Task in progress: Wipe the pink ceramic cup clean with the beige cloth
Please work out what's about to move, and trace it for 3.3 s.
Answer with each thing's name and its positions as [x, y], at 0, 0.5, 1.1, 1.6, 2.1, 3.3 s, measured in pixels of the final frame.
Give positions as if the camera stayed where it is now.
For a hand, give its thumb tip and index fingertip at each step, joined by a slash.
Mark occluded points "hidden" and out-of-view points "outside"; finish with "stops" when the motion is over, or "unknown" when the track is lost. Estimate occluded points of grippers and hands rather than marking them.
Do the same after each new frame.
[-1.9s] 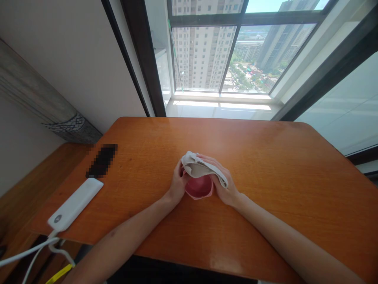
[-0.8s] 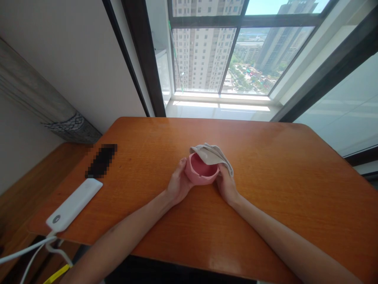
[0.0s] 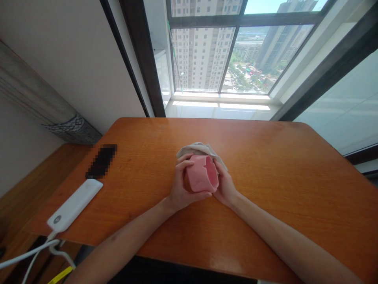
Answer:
pink ceramic cup: [202, 174] [206, 180] [189, 163] [191, 163] [193, 164] [199, 169]
beige cloth: [201, 151] [198, 152] [207, 163] [195, 172] [194, 182] [208, 188]
left hand: [211, 198]/[191, 163] [216, 205]/[207, 169] [205, 177]/[180, 154] unknown
right hand: [214, 157]/[200, 155] [212, 158]/[197, 164] [206, 162]/[193, 159] [190, 187]/[199, 166] [186, 200]/[179, 188] [212, 171]/[206, 159]

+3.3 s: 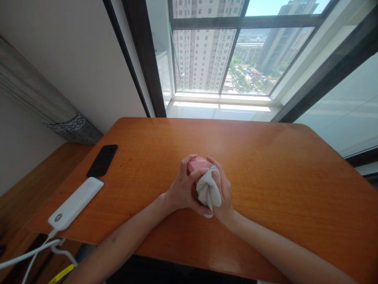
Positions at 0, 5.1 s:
beige cloth: [209, 188] [219, 164]
left hand: [211, 219]/[207, 169] [194, 169]/[200, 161]
right hand: [212, 171]/[206, 159] [214, 160]/[205, 160]

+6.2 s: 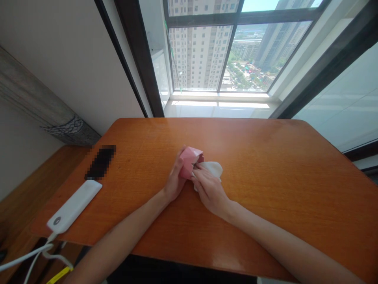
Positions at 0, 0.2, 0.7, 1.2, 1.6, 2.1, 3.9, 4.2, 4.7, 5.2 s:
pink ceramic cup: [191, 162] [193, 165] [193, 166] [205, 184] [199, 175] [192, 164] [193, 158] stops
beige cloth: [210, 170] [203, 183] [208, 180] [197, 164] [200, 162] [238, 161] [246, 160] [227, 185] [210, 187] [186, 170]
left hand: [181, 156]/[190, 149] [189, 163]/[187, 149] [184, 168]/[188, 153] [211, 192]/[195, 155] [202, 187]/[182, 149] [183, 159]/[189, 152] [188, 155]/[184, 147] [195, 169]/[196, 152] [176, 185]/[172, 185] [155, 152]/[151, 149]
right hand: [193, 179]/[186, 179] [195, 174]/[196, 186] [210, 160]/[201, 166] [210, 164]/[199, 161] [193, 187]/[192, 193] [250, 140]/[252, 155] [247, 123]/[236, 139] [219, 169]/[212, 150] [231, 153]/[229, 168] [221, 143]/[216, 147]

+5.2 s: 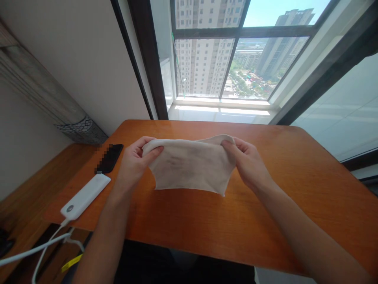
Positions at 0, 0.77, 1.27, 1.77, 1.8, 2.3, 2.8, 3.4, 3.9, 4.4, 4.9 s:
beige cloth: [190, 164] [196, 211] [197, 213] [197, 207] [197, 206] [188, 205] [187, 195] [187, 194] [186, 196] [197, 237] [192, 194]
left hand: [164, 147]/[160, 145] [155, 234]/[162, 240] [162, 227]/[165, 224] [158, 219]/[161, 216] [157, 217]/[160, 214] [153, 208]/[154, 207] [157, 179]/[156, 180] [158, 176]/[156, 178] [138, 232]/[143, 236] [136, 197]/[136, 202] [163, 161]/[161, 161]
right hand: [221, 141]/[217, 146] [244, 252]/[238, 247] unknown

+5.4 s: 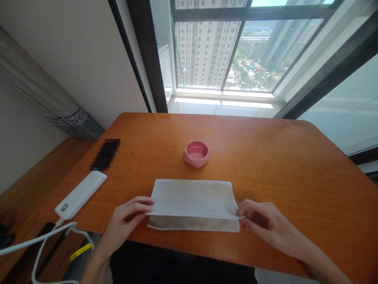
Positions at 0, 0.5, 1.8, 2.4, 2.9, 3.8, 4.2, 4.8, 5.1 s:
beige cloth: [194, 204] [194, 208] [201, 217] [248, 125] [229, 160] [226, 187] [227, 183] [222, 183] [211, 203]
left hand: [147, 211]/[152, 213] [145, 225]/[152, 230] [172, 216]/[173, 218] [229, 111]/[236, 105] [213, 176]/[214, 178] [217, 167]/[216, 164] [219, 170]/[223, 169] [214, 181]/[219, 176] [183, 149]/[187, 144]
right hand: [239, 218]/[242, 225] [243, 228]/[244, 237] [210, 207]/[212, 211] [283, 103]/[280, 102] [244, 185]/[240, 184] [246, 178]/[248, 185] [246, 174]/[245, 163] [223, 186]/[225, 163] [211, 209]/[206, 180]

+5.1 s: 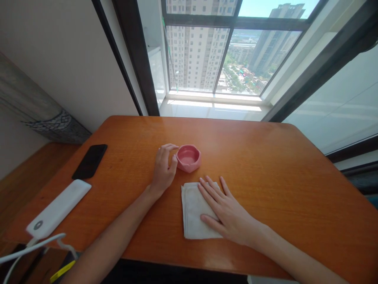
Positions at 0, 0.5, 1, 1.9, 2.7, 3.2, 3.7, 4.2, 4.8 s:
pink ceramic cup: [188, 159] [187, 158] [195, 153] [271, 147] stops
beige cloth: [202, 210] [186, 198] [186, 198] [186, 198] [185, 199] [240, 184] [330, 165] [289, 175] [289, 175]
left hand: [173, 155]/[178, 149] [166, 154]/[170, 151] stops
right hand: [203, 216]/[198, 185] [195, 172]/[191, 157] [200, 163]/[199, 162] [266, 148]/[268, 148] [189, 190]/[192, 182] [245, 178]/[244, 172] [304, 184]/[304, 166] [245, 180]/[243, 164] [208, 162]/[206, 152]

